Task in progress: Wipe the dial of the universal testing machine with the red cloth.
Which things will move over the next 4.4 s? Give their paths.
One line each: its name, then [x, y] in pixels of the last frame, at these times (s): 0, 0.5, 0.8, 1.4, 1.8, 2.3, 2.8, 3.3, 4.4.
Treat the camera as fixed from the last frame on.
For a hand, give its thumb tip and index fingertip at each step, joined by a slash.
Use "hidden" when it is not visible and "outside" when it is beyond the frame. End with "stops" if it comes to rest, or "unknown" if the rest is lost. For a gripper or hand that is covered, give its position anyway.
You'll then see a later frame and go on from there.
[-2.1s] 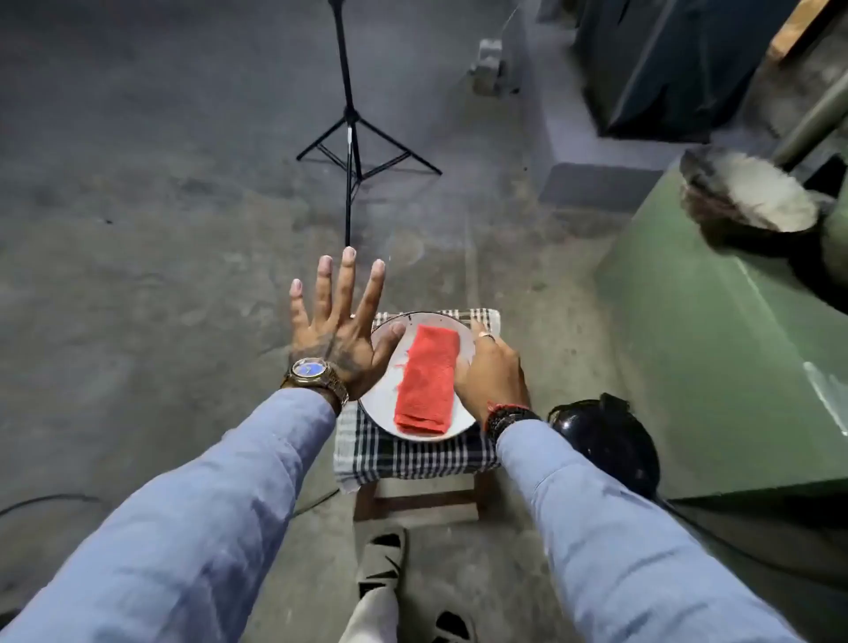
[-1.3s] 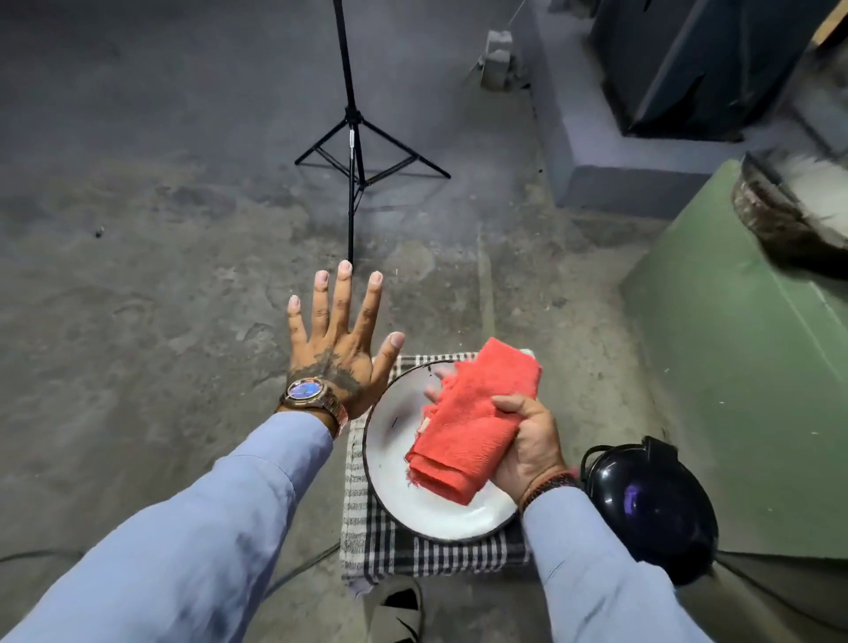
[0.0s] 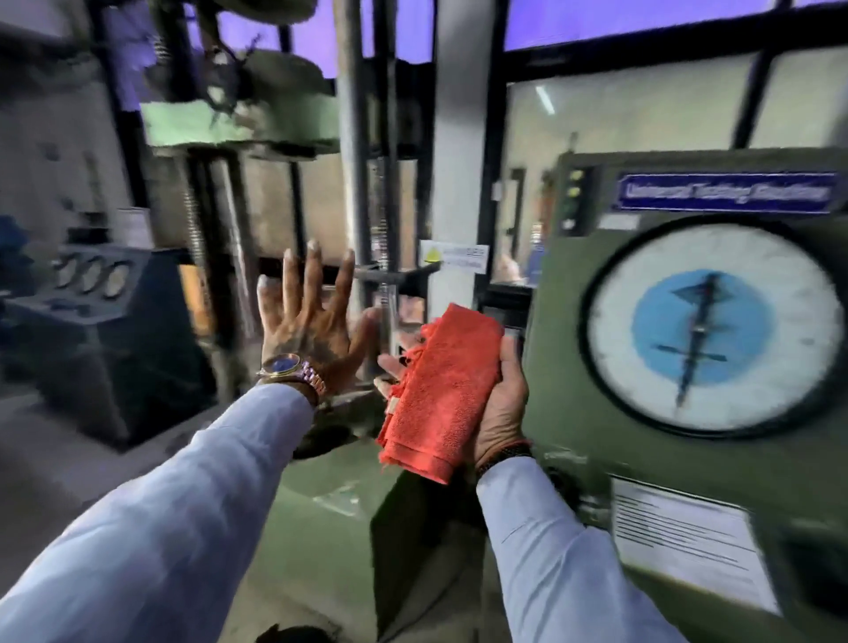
red cloth: [441, 392] [774, 377] [794, 346] [760, 267] [752, 269] [741, 263] [726, 254] [755, 266] [779, 276]
left hand: [372, 309]/[345, 255] [674, 306]/[652, 256] [686, 296]/[663, 255] [666, 285]/[651, 254] [665, 298]/[633, 260] [668, 301]/[633, 261] stops
right hand: [492, 332]/[418, 337] outside/[754, 331] outside/[794, 313] [716, 252]/[756, 234] [712, 269]/[721, 244] [704, 260]/[716, 235] [688, 250]/[700, 223] [717, 262]/[727, 237] [743, 264]/[765, 245]

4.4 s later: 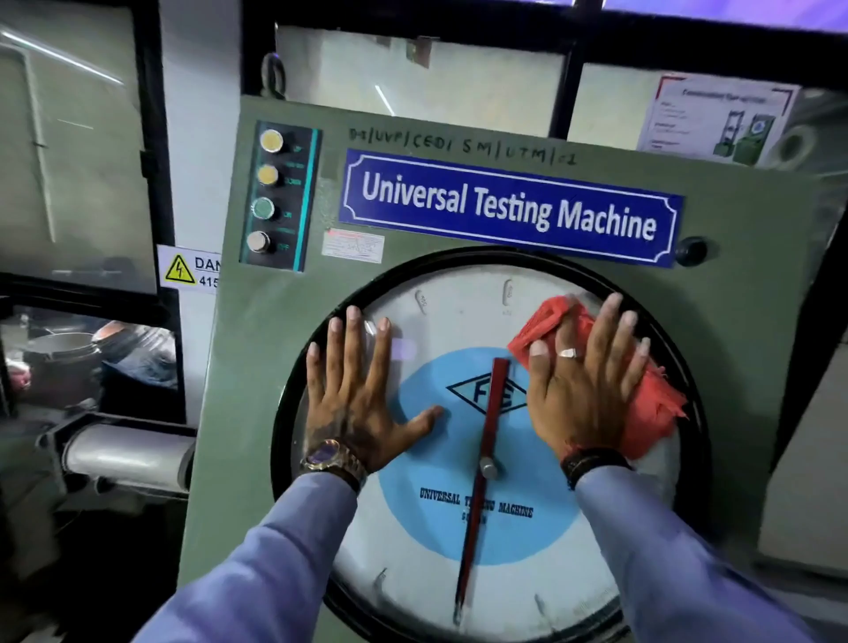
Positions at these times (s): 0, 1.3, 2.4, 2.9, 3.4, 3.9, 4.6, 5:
red cloth: [603, 377] [630, 395] [478, 280] [466, 286] [537, 285] [609, 314] [633, 336] [673, 386]
left hand: [439, 407]/[375, 318] [456, 393]/[383, 317] [437, 418]/[373, 340] [424, 411]/[364, 327] [436, 401]/[387, 315] [476, 382]/[442, 299] [498, 376]/[465, 295] [497, 378]/[465, 297]
right hand: [549, 344]/[580, 309] [582, 351]/[620, 326] [411, 281]/[413, 237] [404, 270]/[415, 243] [477, 252]/[496, 230] [560, 267]/[584, 251] [591, 285]/[618, 267] [642, 331]/[676, 321]

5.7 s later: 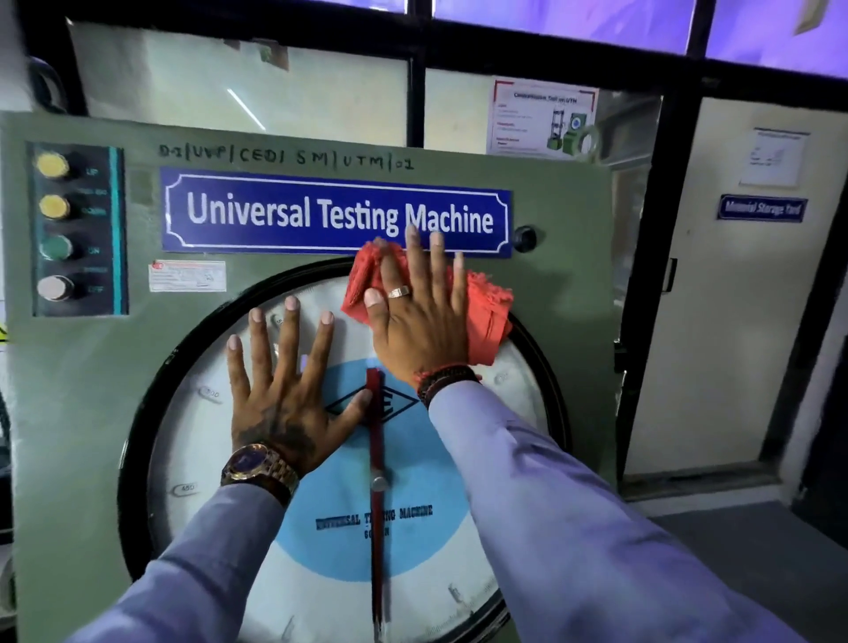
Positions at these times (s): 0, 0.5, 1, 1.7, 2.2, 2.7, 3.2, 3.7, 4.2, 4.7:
red cloth: [432, 302] [405, 301] [329, 313] [333, 311] [385, 403] [387, 434] [370, 437] [354, 443] [352, 444] [341, 452]
left hand: [365, 392]/[322, 315] [317, 422]/[264, 341] [287, 454]/[224, 370] [285, 458]/[227, 371] [182, 400]/[197, 366] [177, 418]/[192, 381] [177, 424]/[175, 388] [156, 454]/[153, 374] [106, 439]/[145, 363] [136, 464]/[137, 377]
right hand: [377, 291]/[390, 242] [343, 283]/[358, 239] [264, 309]/[251, 251] [269, 298]/[263, 298] [402, 295]/[393, 298] [352, 289]/[366, 306] [351, 336]/[339, 283] [304, 341]/[280, 289] [300, 346]/[279, 293] [241, 387]/[234, 328]

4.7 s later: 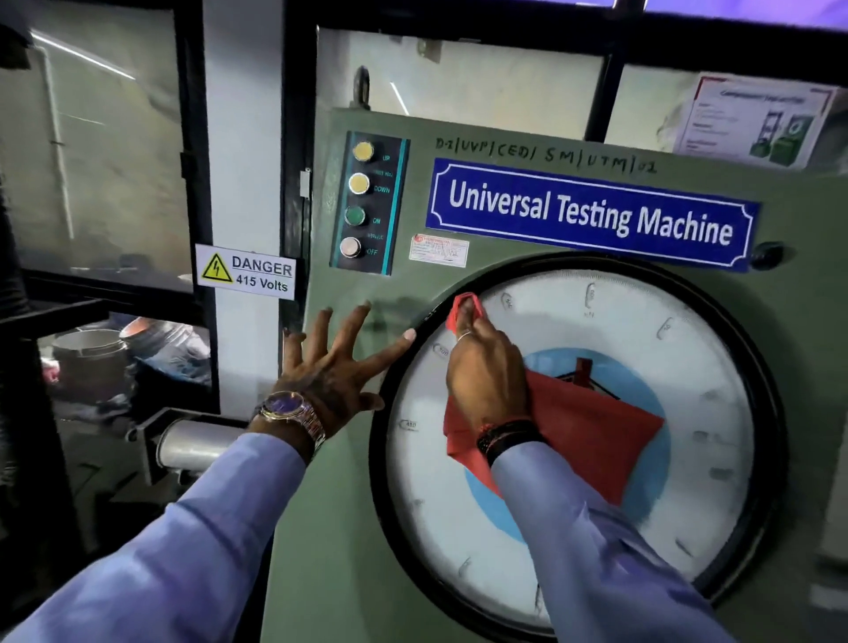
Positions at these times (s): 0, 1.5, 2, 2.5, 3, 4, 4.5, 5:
red cloth: [556, 427] [414, 587] [405, 600] [382, 621] outside outside outside outside
left hand: [386, 395]/[411, 326] [376, 461]/[403, 327] [379, 451]/[397, 344] [383, 467]/[387, 390] [381, 485]/[402, 428] [426, 545]/[472, 473] [431, 568]/[468, 479] [529, 589]/[572, 472]
right hand: [474, 351]/[471, 300] [404, 462]/[393, 414] [405, 484]/[392, 435] [396, 520]/[384, 464] [408, 548]/[390, 491] outside/[508, 640] outside/[549, 641] outside/[611, 631]

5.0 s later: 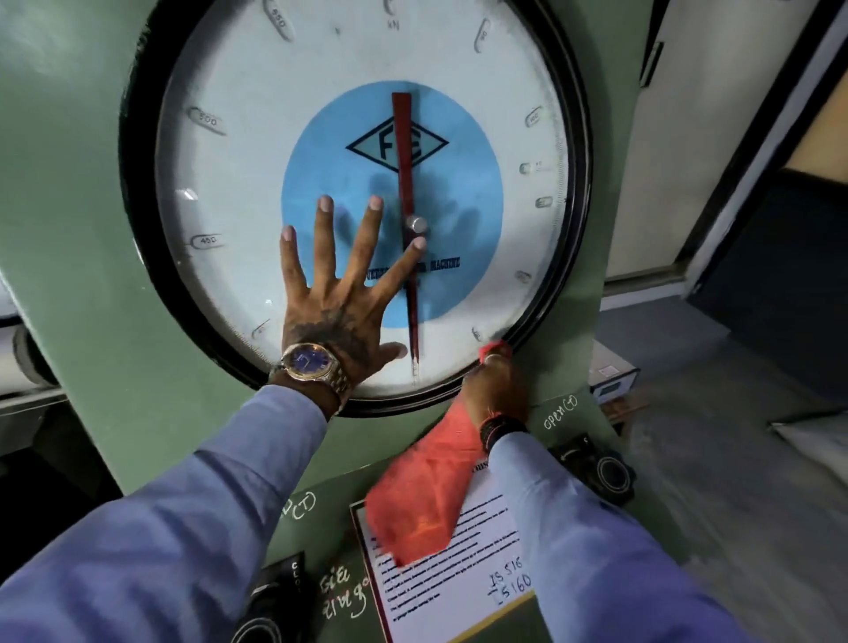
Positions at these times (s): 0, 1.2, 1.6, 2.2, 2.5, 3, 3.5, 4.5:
red cloth: [427, 480] [556, 354] [563, 371] [587, 323] [570, 160] [596, 109] [476, 154] [333, 183]
left hand: [400, 359]/[412, 229] [486, 274]/[512, 146] [488, 284]/[504, 152] [513, 225]/[509, 57] [509, 200]/[466, 21] [459, 179]/outside [430, 150]/outside [92, 14]/outside
right hand: [483, 379]/[476, 365] [566, 302]/[547, 271] [568, 296]/[551, 262] [593, 192]/[574, 227] [562, 69]/[549, 69] [509, 32]/outside outside outside

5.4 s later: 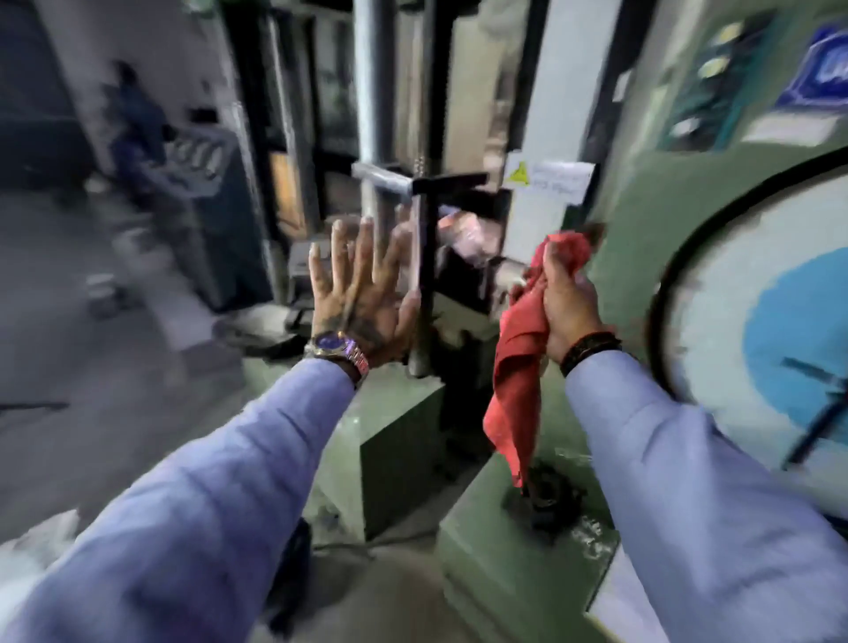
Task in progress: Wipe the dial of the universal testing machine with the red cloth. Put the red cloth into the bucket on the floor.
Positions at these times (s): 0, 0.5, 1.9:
red cloth: [523, 358] [300, 452] [212, 488]
left hand: [416, 295]/[395, 231] [212, 432]/[189, 390] [158, 462]/[140, 436]
right hand: [548, 243]/[541, 263] [316, 365]/[306, 377] [211, 449]/[210, 462]

